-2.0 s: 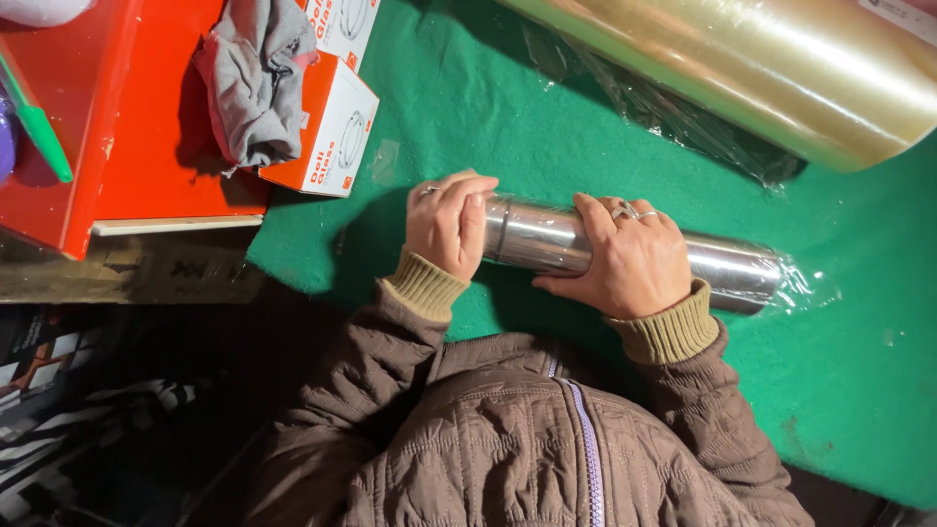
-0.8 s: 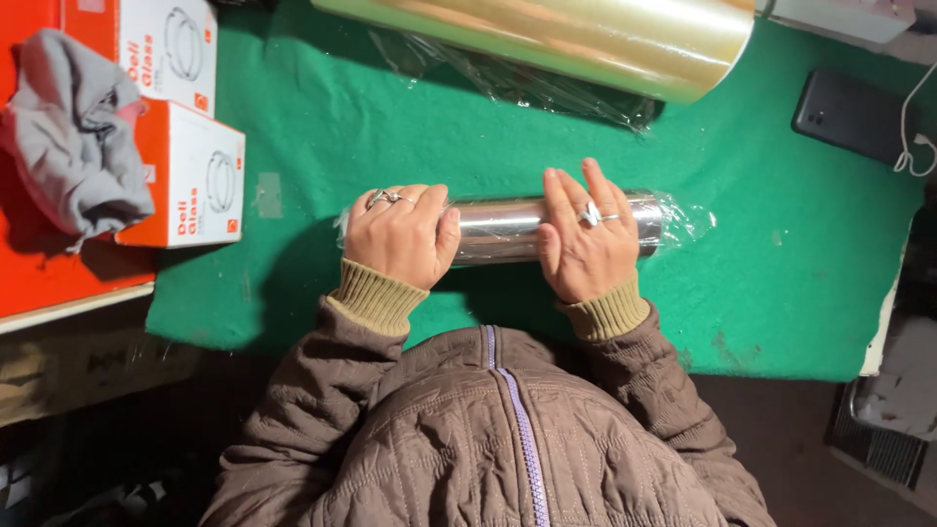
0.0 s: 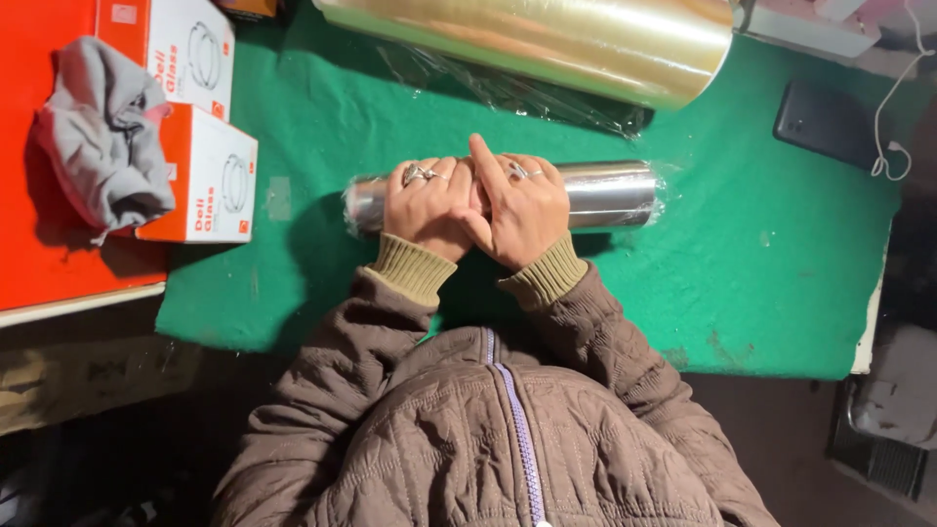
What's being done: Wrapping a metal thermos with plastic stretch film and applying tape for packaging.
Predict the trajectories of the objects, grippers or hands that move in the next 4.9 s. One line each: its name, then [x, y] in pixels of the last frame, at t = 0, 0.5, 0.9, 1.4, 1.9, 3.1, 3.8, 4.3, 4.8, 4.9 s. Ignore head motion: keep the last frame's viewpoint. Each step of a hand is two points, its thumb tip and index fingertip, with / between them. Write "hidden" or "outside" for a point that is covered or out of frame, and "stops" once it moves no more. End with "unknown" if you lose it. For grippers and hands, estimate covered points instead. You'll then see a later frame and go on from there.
steel thermos wrapped in clear film: [501, 199] [501, 199] [506, 183] [503, 189] [455, 184] [445, 173] [548, 258] [573, 274] [551, 268] [548, 268]
left hand: [480, 187]/[467, 171] [477, 181]/[469, 169] [477, 156]/[465, 162] [449, 122]/[430, 136] [389, 174]/[360, 132] [487, 219]/[534, 203] [548, 324]/[459, 221] [542, 346]/[465, 376] [523, 385]/[496, 390] [530, 391]/[497, 394]
right hand: [452, 209]/[478, 135] [506, 198]/[532, 156] [596, 170]/[599, 143] [574, 257]/[645, 182] [510, 248]/[522, 173] [580, 227]/[558, 206] [543, 345]/[645, 187] [541, 323]/[701, 193] [530, 301]/[662, 206] [527, 300]/[658, 204]

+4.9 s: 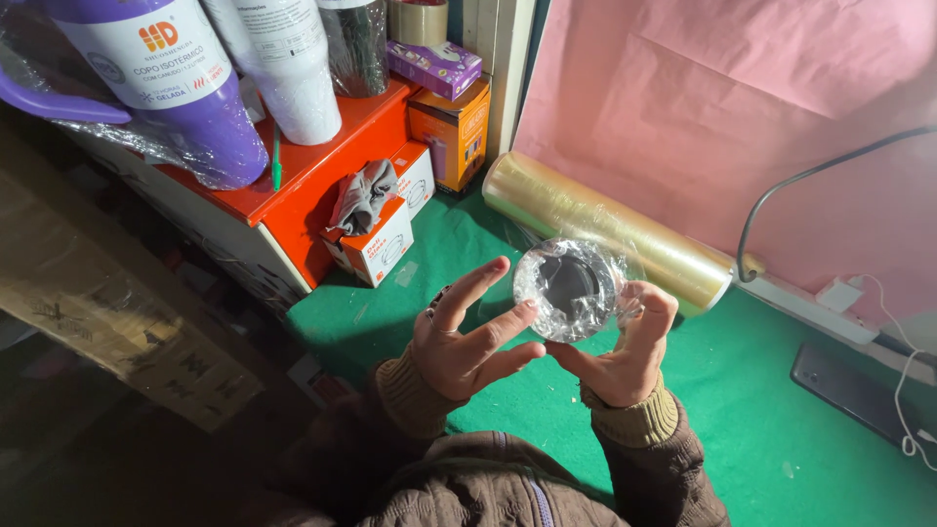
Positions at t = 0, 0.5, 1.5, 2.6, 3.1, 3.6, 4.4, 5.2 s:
steel thermos wrapped in clear film: [565, 290] [560, 295] [549, 310] [557, 307] [558, 307] [556, 304] [556, 310] [556, 312]
left hand: [541, 348]/[528, 310] [574, 361]/[555, 299] [558, 327]/[490, 240] [544, 365]/[518, 266] [561, 379]/[547, 297] [547, 356]/[550, 314] [560, 363]/[560, 330] [549, 358]/[536, 338]
right hand: [549, 346]/[630, 290] [543, 357]/[622, 296] [529, 365]/[616, 304] [515, 356]/[571, 322] [520, 361]/[564, 322] [523, 362]/[608, 317] [521, 371]/[599, 278] [522, 374]/[536, 323]

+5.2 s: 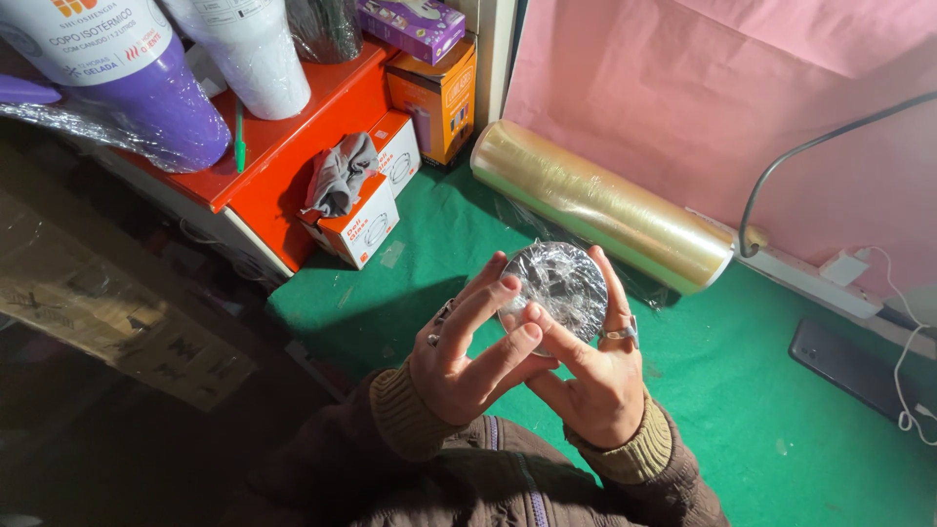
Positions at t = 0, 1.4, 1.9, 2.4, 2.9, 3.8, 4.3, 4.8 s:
steel thermos wrapped in clear film: [552, 296] [546, 309] [538, 324] [543, 317] [550, 326] [508, 298] [529, 298] [488, 299]
left hand: [546, 344]/[530, 325] [534, 363]/[520, 271] [545, 391]/[518, 265] [546, 376]/[530, 276] [595, 385]/[587, 239] [634, 414]/[680, 323] [653, 485]/[698, 437] [622, 394]/[643, 284]
right hand: [518, 360]/[530, 309] [534, 374]/[532, 314] [518, 395]/[553, 287] [523, 383]/[589, 288] [512, 357]/[610, 256] [517, 384]/[573, 323] [544, 427]/[602, 365] [505, 379]/[573, 294]

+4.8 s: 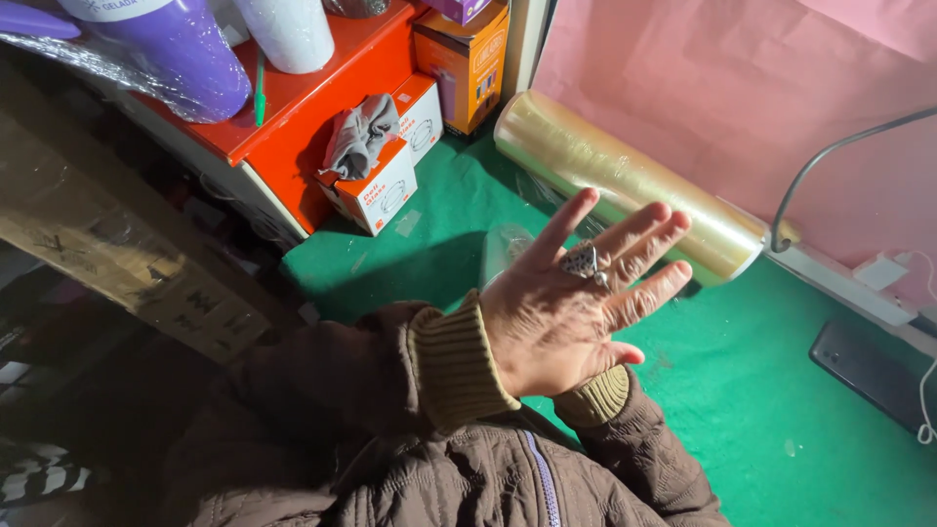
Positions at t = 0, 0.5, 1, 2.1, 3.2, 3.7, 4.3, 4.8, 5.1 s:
steel thermos wrapped in clear film: [511, 256] [528, 276] [536, 266] [565, 283] [594, 309] [594, 299] [603, 279] [579, 294] [579, 301]
left hand: [643, 367]/[682, 256] [603, 332]/[663, 298] [462, 246]/[534, 287] [546, 349]/[546, 246] [616, 371]/[660, 267] [645, 306]/[650, 230] [612, 202]/[634, 109] [614, 327]/[651, 204] [617, 319]/[649, 227]
right hand: [519, 341]/[601, 260] [506, 323]/[590, 239] [542, 349]/[548, 345] [545, 336]/[564, 249] [578, 316]/[576, 189] [876, 294]/[825, 136] [593, 301]/[633, 161] [586, 245]/[591, 216] [590, 228]/[591, 203]

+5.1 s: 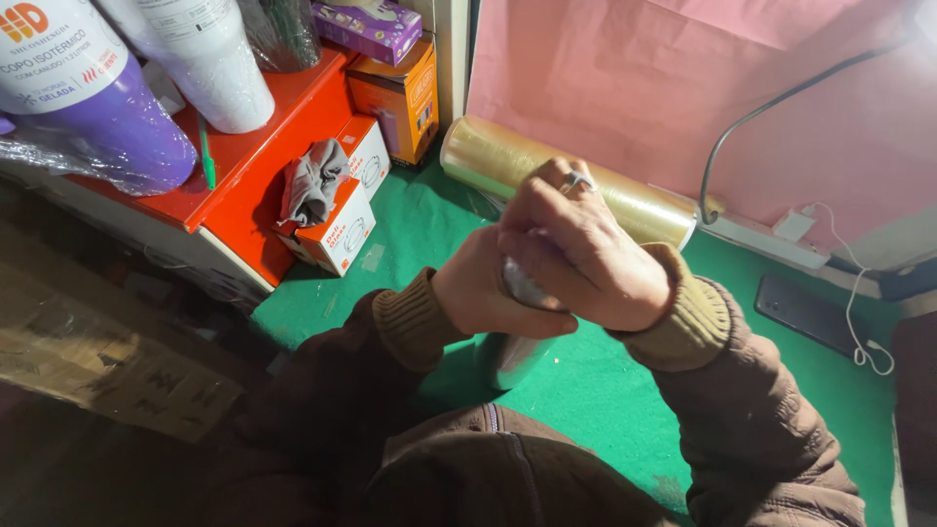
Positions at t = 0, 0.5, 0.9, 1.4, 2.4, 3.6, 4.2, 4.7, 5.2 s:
steel thermos wrapped in clear film: [527, 319] [527, 342] [543, 311] [543, 329] [525, 262] [464, 254] [458, 275] [464, 273] [511, 269]
left hand: [563, 329]/[574, 238] [578, 331]/[591, 299] [529, 346]/[521, 187] [571, 329]/[556, 239] [543, 242]/[502, 140] [460, 221]/[472, 201] [449, 232]/[468, 216] [464, 249]/[485, 233] [512, 252]/[535, 208]
right hand: [518, 250]/[513, 228] [508, 241]/[490, 123] [698, 290]/[675, 195] [578, 307]/[573, 249] [598, 253]/[576, 146] [450, 308]/[484, 237] [475, 384]/[468, 295] [445, 334]/[467, 244] [491, 341]/[498, 321]

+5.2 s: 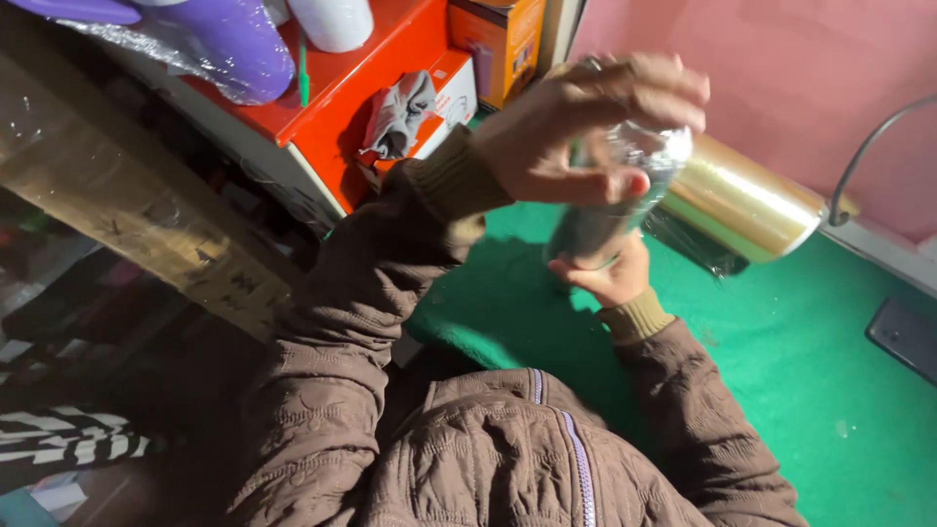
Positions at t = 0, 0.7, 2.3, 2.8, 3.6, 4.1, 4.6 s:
steel thermos wrapped in clear film: [615, 202] [613, 202] [636, 188] stops
roll of tan packing tape: hidden hidden hidden [516, 219] [523, 281] [525, 285] [525, 302]
left hand: [627, 182]/[672, 131] [403, 153]/[383, 122] unknown
right hand: [557, 274]/[569, 255] [633, 271]/[680, 190] [836, 244]/[845, 247] [639, 324]/[654, 272] [544, 346]/[541, 305] [547, 342]/[537, 317] [552, 355]/[546, 330]

